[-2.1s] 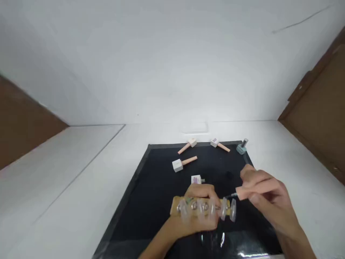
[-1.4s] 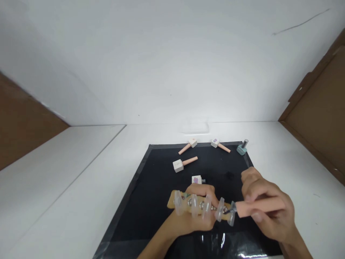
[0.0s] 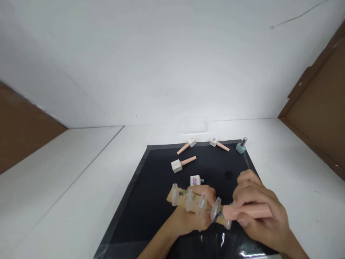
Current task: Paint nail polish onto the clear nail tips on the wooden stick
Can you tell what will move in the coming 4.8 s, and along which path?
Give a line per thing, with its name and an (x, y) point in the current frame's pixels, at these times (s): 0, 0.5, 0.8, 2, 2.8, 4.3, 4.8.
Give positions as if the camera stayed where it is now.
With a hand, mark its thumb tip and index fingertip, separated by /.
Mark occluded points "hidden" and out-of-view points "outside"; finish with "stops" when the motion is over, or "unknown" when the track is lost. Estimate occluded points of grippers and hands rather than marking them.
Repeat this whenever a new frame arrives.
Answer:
wooden stick with clear nail tips: (198, 206) (197, 208) (196, 209) (197, 212) (190, 199) (188, 213) (189, 213)
pink nail polish brush cap: (245, 212) (246, 215) (248, 212) (255, 210) (238, 186) (241, 209) (243, 206)
right hand: (235, 215)/(236, 214) (234, 213)/(235, 215) (243, 217)/(236, 213) (256, 203)/(256, 219) (228, 191)/(227, 181) (235, 222)/(227, 217) (231, 212)/(226, 212)

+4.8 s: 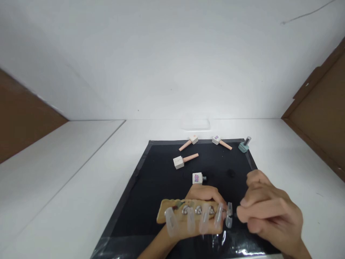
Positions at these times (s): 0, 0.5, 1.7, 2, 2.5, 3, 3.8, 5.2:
wooden stick with clear nail tips: (195, 213) (195, 214) (192, 210) (190, 204) (191, 204) (195, 206) (195, 206) (199, 201)
pink nail polish brush cap: (258, 210) (260, 205) (259, 207) (261, 210) (268, 227) (276, 219) (270, 220) (262, 214)
left hand: (228, 217)/(221, 220) (226, 223)/(221, 221) (231, 240)/(217, 222) (227, 239)/(213, 220) (228, 241)/(213, 218) (236, 238)/(218, 218) (235, 242)/(218, 218) (221, 225)/(214, 216)
right hand: (245, 216)/(238, 215) (242, 214)/(241, 216) (257, 212)/(250, 217) (260, 220)/(253, 223) (263, 232)/(248, 233) (262, 217)/(253, 231) (249, 212)/(248, 230) (258, 220)/(248, 223)

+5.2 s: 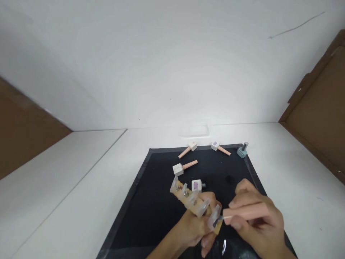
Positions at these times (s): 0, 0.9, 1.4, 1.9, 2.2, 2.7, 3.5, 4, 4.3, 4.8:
wooden stick with clear nail tips: (195, 206) (191, 213) (195, 219) (197, 222) (197, 221) (187, 208) (189, 209) (181, 212) (190, 215) (194, 216)
pink nail polish brush cap: (244, 213) (254, 201) (246, 213) (247, 220) (246, 222) (244, 190) (243, 205) (252, 208) (256, 217) (251, 210)
left hand: (214, 226)/(209, 219) (219, 255)/(209, 228) (227, 241)/(214, 231) (228, 233)/(217, 233) (230, 231)/(218, 231) (219, 224)/(212, 215) (204, 206)/(204, 206) (198, 208)/(195, 210) (207, 214)/(205, 217) (209, 223)/(206, 220)
right hand: (239, 217)/(234, 221) (241, 204)/(241, 220) (231, 211)/(242, 230) (231, 210)/(244, 229) (230, 210)/(245, 231) (238, 191)/(226, 193) (219, 215)/(228, 197) (242, 205)/(234, 197) (257, 213)/(246, 208) (261, 212)/(243, 217)

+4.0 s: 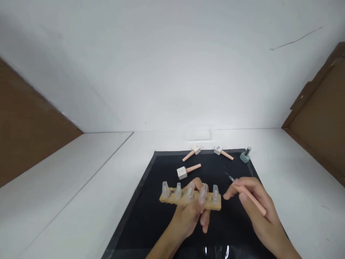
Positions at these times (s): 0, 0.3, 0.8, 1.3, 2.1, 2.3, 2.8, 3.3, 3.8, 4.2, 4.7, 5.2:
wooden stick with clear nail tips: (190, 198) (197, 202) (201, 204) (205, 210) (207, 209) (207, 208) (209, 209) (210, 208) (208, 202) (207, 201) (205, 207) (207, 203)
pink nail polish brush cap: (249, 196) (252, 202) (247, 195) (241, 197) (241, 199) (241, 198) (243, 197) (245, 198) (245, 197) (245, 198) (247, 191) (250, 192)
left hand: (205, 194)/(202, 199) (212, 201)/(210, 206) (213, 208)/(211, 209) (212, 218)/(213, 216) (219, 217)/(216, 215) (218, 216)/(216, 214) (220, 222)/(218, 218) (224, 223)/(221, 216) (227, 219)/(217, 208) (225, 216)/(217, 209) (214, 213)/(213, 210) (217, 207)/(214, 207)
right hand: (241, 193)/(234, 187) (252, 197)/(244, 196) (254, 195)/(241, 201) (242, 198)/(237, 198) (237, 199)/(238, 206) (238, 200)/(239, 207) (240, 189)/(241, 200) (236, 190)/(243, 205) (239, 191)/(241, 202) (241, 191)/(242, 202) (250, 200)/(243, 191) (244, 195)/(237, 196)

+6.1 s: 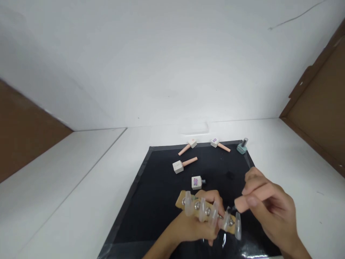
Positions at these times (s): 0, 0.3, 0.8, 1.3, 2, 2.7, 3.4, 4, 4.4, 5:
wooden stick with clear nail tips: (208, 212) (207, 214) (203, 214) (200, 213) (199, 209) (207, 207) stops
pink nail polish brush cap: (253, 198) (252, 201) (248, 192) (245, 193) (242, 205) (244, 199) (246, 197) (240, 199) (246, 197) (244, 199)
left hand: (228, 237)/(216, 220) (228, 236)/(217, 221) (219, 232)/(212, 220) (215, 228)/(209, 218) (212, 213)/(208, 213) (215, 210)/(213, 209) (215, 207)/(213, 209) (216, 207)/(213, 209) (217, 209)/(213, 209) (215, 205)/(213, 206)
right hand: (240, 197)/(244, 215) (239, 193)/(243, 213) (243, 193)/(239, 209) (240, 192)/(238, 207) (244, 202)/(237, 212) (234, 200)/(235, 211) (236, 194)/(236, 207) (237, 196)/(237, 212) (242, 195)/(238, 213) (234, 194)/(240, 212)

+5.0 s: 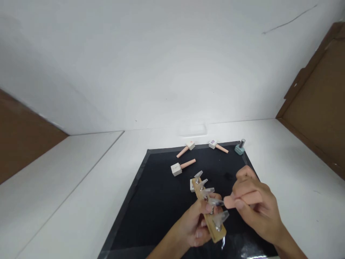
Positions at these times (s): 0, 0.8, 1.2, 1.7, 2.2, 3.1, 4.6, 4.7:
wooden stick with clear nail tips: (209, 208) (212, 208) (210, 210) (209, 210) (209, 208) (209, 212) (205, 218) (204, 219)
pink nail polish brush cap: (241, 200) (241, 201) (248, 198) (239, 201) (250, 200) (248, 188) (243, 195) (249, 204)
left hand: (215, 206)/(213, 208) (217, 208)/(216, 208) (216, 209)/(213, 211) (215, 209)/(215, 210) (216, 208)/(214, 210) (224, 215)/(219, 216) (225, 219)/(217, 224) (223, 219)/(216, 224)
right hand: (232, 195)/(237, 213) (233, 195)/(241, 212) (234, 193)/(246, 214) (235, 200)/(235, 214) (235, 197)/(242, 213) (242, 185)/(243, 206) (237, 192)/(245, 214) (242, 193)/(247, 215)

